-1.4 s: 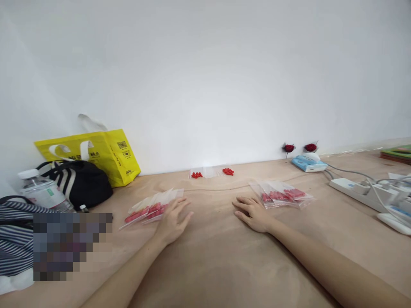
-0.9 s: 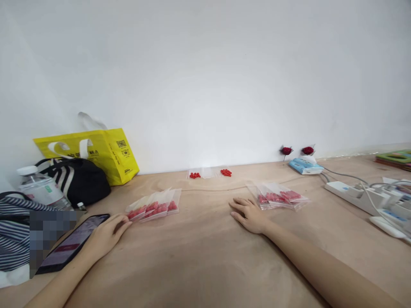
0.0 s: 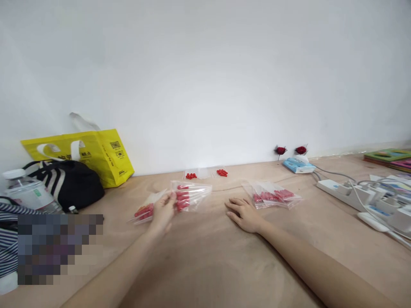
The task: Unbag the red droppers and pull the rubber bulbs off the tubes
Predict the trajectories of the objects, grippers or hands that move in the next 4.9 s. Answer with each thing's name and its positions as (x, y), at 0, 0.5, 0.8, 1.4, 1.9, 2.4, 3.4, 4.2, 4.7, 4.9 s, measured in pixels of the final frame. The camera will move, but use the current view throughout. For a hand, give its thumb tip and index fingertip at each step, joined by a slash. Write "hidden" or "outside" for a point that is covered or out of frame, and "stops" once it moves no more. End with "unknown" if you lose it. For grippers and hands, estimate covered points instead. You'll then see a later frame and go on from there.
clear zip bag: (191, 196) (209, 205) (208, 211) (210, 205) (202, 203) (200, 203) (200, 202) (200, 202) (203, 204) (203, 211)
left hand: (176, 191)/(178, 194) (202, 206)/(200, 203) (199, 217)/(199, 208) (201, 218)/(207, 218) (207, 219)/(207, 225) (204, 212)/(204, 218) (204, 213)/(204, 219) (202, 212)/(203, 218) (201, 210)/(204, 210) (201, 216)/(205, 212)
right hand: (229, 213)/(225, 204) (228, 212)/(225, 205) (225, 205)/(222, 198) (212, 228)/(211, 219) (212, 217)/(209, 216) (212, 213)/(207, 214) (207, 216)/(207, 221) (206, 215)/(203, 219) (212, 218)/(208, 220) (223, 213)/(218, 214)

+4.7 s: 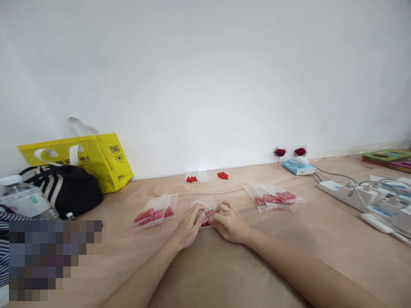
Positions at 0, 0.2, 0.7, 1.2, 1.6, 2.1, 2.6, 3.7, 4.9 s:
clear zip bag: (205, 208) (205, 215) (202, 218) (203, 219) (204, 221) (208, 224) (205, 222) (199, 218) (199, 220)
bunch of red-bulb droppers: hidden hidden hidden hidden hidden (222, 222) (224, 222) (237, 203) (235, 204)
bunch of red-bulb droppers: hidden hidden hidden hidden hidden hidden (209, 216) (202, 213) (203, 214)
left hand: (203, 214)/(207, 214) (204, 221)/(207, 216) (205, 227)/(209, 217) (204, 227)/(208, 216) (205, 228)/(208, 217) (201, 230)/(207, 221) (197, 230)/(204, 220) (187, 226)/(198, 219) (188, 226)/(199, 219)
right hand: (215, 222)/(210, 224) (225, 216)/(221, 218) (216, 221)/(214, 220) (213, 229)/(212, 219) (213, 229)/(214, 220) (222, 231)/(220, 225) (224, 230)/(219, 223) (236, 205)/(232, 202) (236, 202)/(236, 204)

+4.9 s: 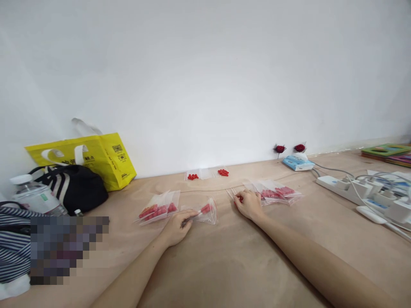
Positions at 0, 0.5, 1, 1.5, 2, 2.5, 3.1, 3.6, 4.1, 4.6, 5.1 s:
clear zip bag: (200, 213) (201, 213) (201, 214) (205, 216) (202, 209) (205, 195) stops
bunch of red-bulb droppers: (204, 210) (205, 208) (205, 211) (211, 216) (223, 203) (234, 201) (232, 199) (231, 201) (228, 203) stops
red-bulb dropper: hidden hidden hidden hidden hidden hidden hidden (221, 186) (219, 173) (215, 168) (224, 201)
left hand: (191, 221)/(200, 214) (196, 221)/(199, 212) (196, 216)/(201, 214) (200, 228)/(204, 215) stops
right hand: (236, 197)/(236, 200) (236, 197)/(236, 201) (221, 210)/(217, 212) (212, 221)/(211, 216) (225, 205)/(222, 205) (242, 198)/(237, 196) (234, 204)/(237, 198) (235, 207)/(236, 207) (236, 211)/(232, 205) (240, 204)/(233, 202) (239, 209)/(235, 202)

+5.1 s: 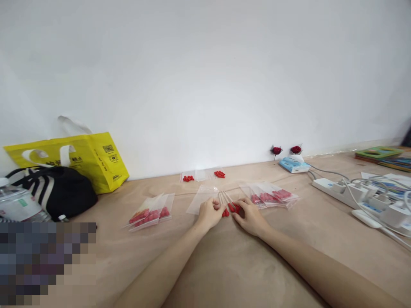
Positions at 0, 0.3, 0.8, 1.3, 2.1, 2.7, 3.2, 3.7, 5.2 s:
clear zip bag: (200, 201) (200, 201) (200, 201) (200, 201) (195, 218) (138, 202) (133, 210) stops
clear zip bag: (143, 211) (143, 211) (143, 211) (143, 211) (143, 211) (143, 211) (144, 213) (186, 207) (197, 214)
left hand: (223, 206)/(221, 207) (217, 212)/(218, 210) (207, 219)/(206, 213) (213, 226)/(212, 212) (193, 224)/(190, 212) (138, 204)/(133, 204) (135, 225)/(138, 225) (190, 212)/(189, 216) (201, 229)/(200, 234)
right hand: (236, 213)/(232, 207) (240, 211)/(232, 204) (240, 210)/(230, 209) (234, 214)/(228, 214) (235, 216)/(229, 216) (235, 217)/(228, 218) (218, 225)/(212, 217) (217, 216)/(214, 216) (211, 224)/(209, 229)

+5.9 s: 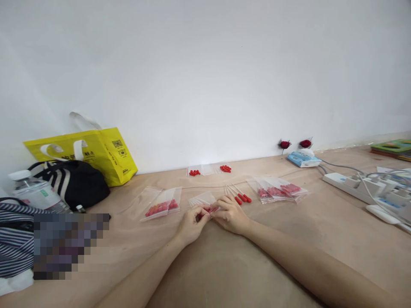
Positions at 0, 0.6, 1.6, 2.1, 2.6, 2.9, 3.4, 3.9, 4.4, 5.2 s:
clear zip bag: (204, 204) (204, 209) (203, 218) (200, 220) (201, 221) (201, 223) (204, 223) (203, 219) stops
bunch of red-bulb droppers: hidden hidden (211, 218) (209, 218) (211, 220) (214, 220) (220, 218) (239, 199) (254, 190) (253, 195)
left hand: (210, 214)/(210, 221) (203, 210)/(205, 215) (201, 225)/(204, 221) (199, 228)/(201, 222) (199, 228)/(201, 222) (198, 230)/(200, 222) (197, 229)/(198, 221) stops
right hand: (212, 215)/(210, 219) (210, 227)/(209, 230) (216, 229)/(213, 219) (214, 225)/(211, 218) (215, 231)/(214, 223) (216, 232)/(215, 223) (225, 226)/(219, 219) (242, 202)/(242, 196) (250, 193)/(251, 192) (257, 195)/(255, 196)

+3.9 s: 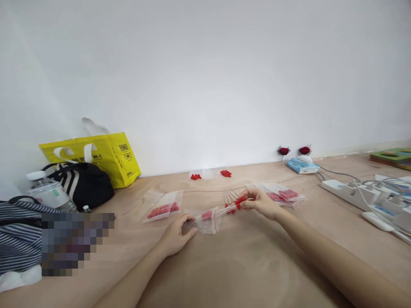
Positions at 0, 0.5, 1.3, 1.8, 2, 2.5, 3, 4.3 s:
bunch of red-bulb droppers: (238, 203) (253, 194) (252, 200) (252, 202) (252, 202) (252, 202) hidden hidden
bunch of red-bulb droppers: (205, 216) (206, 215) (207, 215) (207, 217) (209, 222) (214, 223) (251, 198) (246, 197)
left hand: (195, 229)/(197, 223) (196, 228)/(198, 222) (196, 228)/(198, 222) (196, 224)/(200, 221) (196, 226)/(201, 226) (198, 229)/(202, 217) (197, 229)/(201, 217) (212, 233)/(213, 222)
right hand: (240, 205)/(241, 200) (250, 197)/(251, 196) (256, 200)/(254, 200) (217, 220)/(216, 222) (211, 225)/(214, 221) (218, 229)/(217, 224) (254, 202)/(251, 199) (241, 206)/(236, 203)

